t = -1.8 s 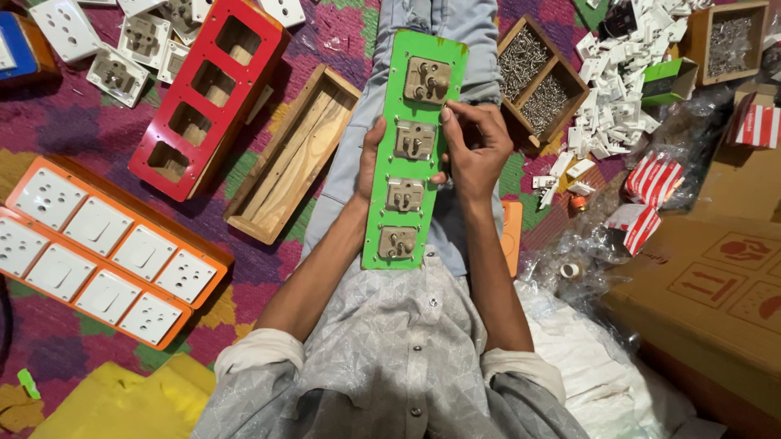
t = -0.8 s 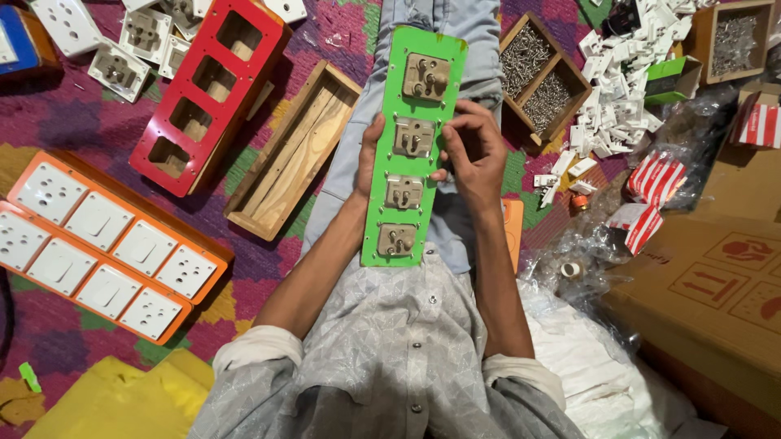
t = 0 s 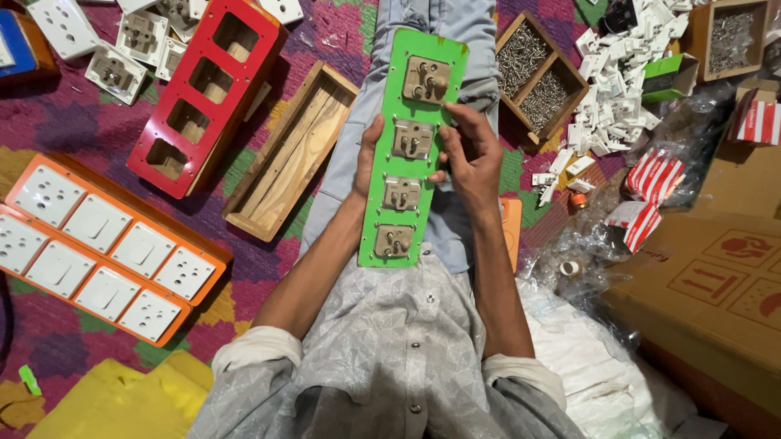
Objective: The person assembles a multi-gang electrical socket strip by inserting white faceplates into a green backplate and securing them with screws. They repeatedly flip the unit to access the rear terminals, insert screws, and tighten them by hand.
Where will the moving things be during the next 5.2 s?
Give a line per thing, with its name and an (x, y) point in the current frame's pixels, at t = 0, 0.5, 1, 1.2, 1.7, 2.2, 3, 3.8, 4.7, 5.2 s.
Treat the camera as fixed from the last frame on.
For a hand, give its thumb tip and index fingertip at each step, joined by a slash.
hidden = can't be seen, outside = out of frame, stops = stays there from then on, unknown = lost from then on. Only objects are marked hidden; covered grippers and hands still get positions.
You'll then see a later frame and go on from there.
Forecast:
green socket plate with white switches: (411, 150) (413, 149) (408, 189) (406, 188) (405, 189) (406, 186) (406, 183) (402, 185) (486, 156) (446, 156)
left hand: (376, 114)/(430, 114) (383, 110)/(441, 110) (438, 229)/(483, 169) (430, 224)/(471, 170) (428, 225)/(469, 171) (435, 223)/(469, 170) (437, 224)/(469, 168) (432, 221)/(468, 170) (509, 182)/(513, 85) (461, 138)/(460, 54)
right hand: (442, 129)/(447, 111) (452, 130)/(461, 121) (545, 109)/(546, 103) (512, 90)/(519, 69) (522, 74)/(522, 70) (589, 149)/(581, 156) (508, 222)/(504, 215) (492, 210)/(519, 209) (406, 254)/(443, 185) (394, 245)/(441, 179)

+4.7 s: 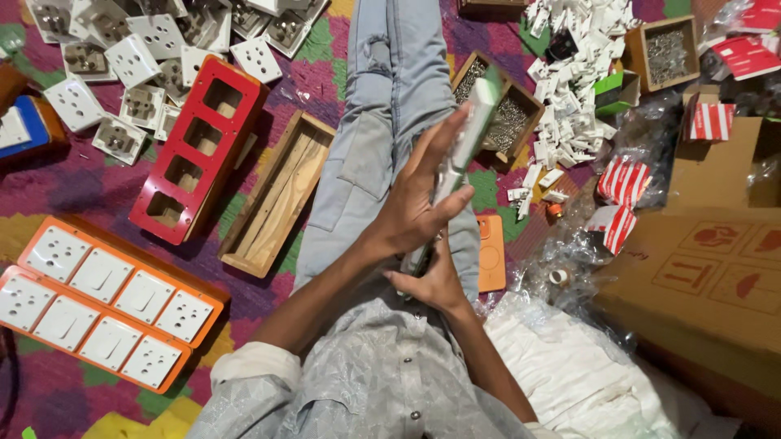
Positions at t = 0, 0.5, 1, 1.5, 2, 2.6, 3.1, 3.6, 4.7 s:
green socket plate with white switches: (451, 177) (416, 181) (388, 246) (367, 236) (409, 177) (387, 168) (385, 164) (385, 158) (386, 157)
left hand: (468, 196)/(457, 113) (425, 163)/(414, 92) (413, 198)/(445, 167) (375, 192)/(438, 217) (403, 190)/(453, 209) (360, 209)/(427, 222) (354, 204)/(420, 221) (355, 194)/(420, 213) (357, 192)/(417, 214)
right hand: (392, 275)/(422, 209) (378, 267)/(417, 203) (485, 171)/(474, 163) (477, 206)/(470, 212) (487, 246)/(480, 248) (429, 264)/(438, 267) (477, 194)/(481, 196) (514, 144)/(515, 136) (433, 245)/(437, 235)

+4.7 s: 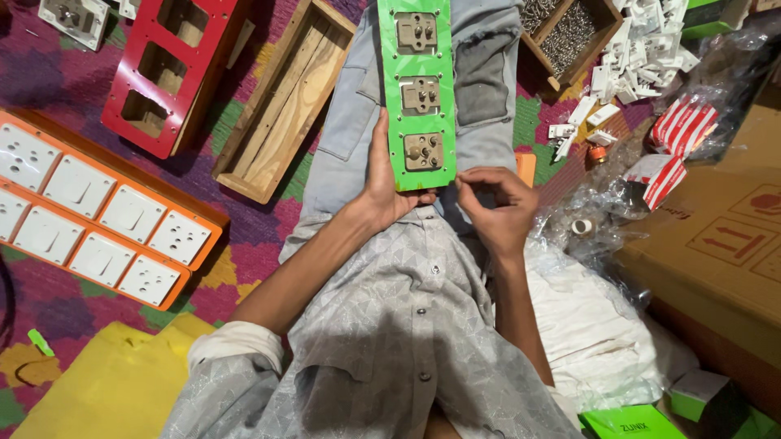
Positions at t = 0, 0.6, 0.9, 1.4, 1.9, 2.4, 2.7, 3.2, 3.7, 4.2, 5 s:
small metal nut: (458, 177) (444, 166) (445, 167) (442, 165) (444, 165) (444, 165) (444, 165) (443, 164) (443, 167) (442, 169) hidden
right hand: (460, 181)/(467, 170) (446, 173)/(451, 160) (446, 173)/(453, 163) (444, 173)/(451, 164) (446, 172)/(453, 163) (445, 173)/(454, 169) (441, 175)/(455, 162) (445, 174)/(451, 162) (443, 171)/(451, 167) (436, 186)/(455, 177) (437, 184)/(453, 169)

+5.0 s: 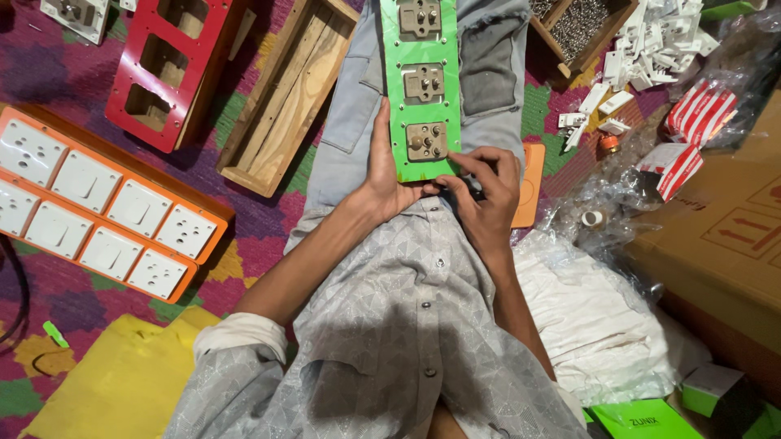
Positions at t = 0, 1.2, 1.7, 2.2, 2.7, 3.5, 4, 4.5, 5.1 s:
green socket plate with white switches: (421, 54) (420, 52) (436, 51) (445, 51) (397, 49) stops
left hand: (380, 99)/(450, 125) (380, 100)/(450, 122) (427, 131)/(456, 137) (458, 140)/(466, 117) (446, 132)/(445, 118) stops
right hand: (443, 175)/(459, 160) (432, 179)/(467, 158) (444, 167)/(455, 137) (504, 165)/(497, 150) (554, 67)/(553, 58) outside (535, 122)/(534, 120) (488, 136)/(492, 136) (478, 142)/(487, 133)

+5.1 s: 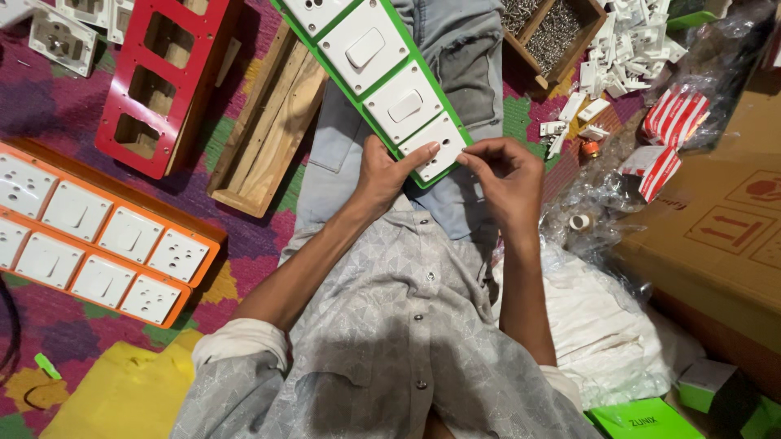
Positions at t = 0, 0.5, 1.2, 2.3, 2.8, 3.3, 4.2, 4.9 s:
green socket plate with white switches: (379, 73) (380, 75) (379, 79) (377, 79) (368, 87) (387, 99) (432, 190) (386, 165)
left hand: (434, 150)/(433, 135) (433, 155)/(434, 139) (434, 153)/(434, 142) (433, 156)/(434, 142) (436, 166)/(434, 148) (442, 183)/(443, 175) (462, 249)/(504, 150) (403, 68)/(457, 90)
right hand: (462, 155)/(470, 146) (462, 155)/(467, 139) (463, 157)/(473, 137) (467, 158)/(486, 144) (487, 156)/(489, 154) (515, 165)/(489, 185) (594, 162)/(541, 201) (539, 53)/(534, 42)

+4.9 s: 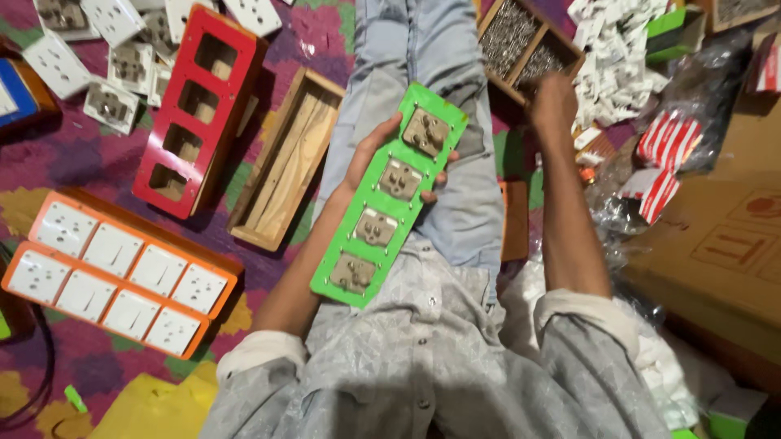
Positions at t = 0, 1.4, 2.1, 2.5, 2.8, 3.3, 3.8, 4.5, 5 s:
small metal nut: hidden hidden (541, 69) (465, 118) (449, 122) (450, 123) hidden hidden hidden
right hand: (530, 92)/(524, 82) (522, 88)/(526, 80) (541, 68)/(549, 70) (476, 123)/(477, 112) (455, 128)/(453, 116) (454, 128)/(454, 117) (454, 139)/(457, 127) (454, 142)/(460, 132) (456, 141)/(463, 124)

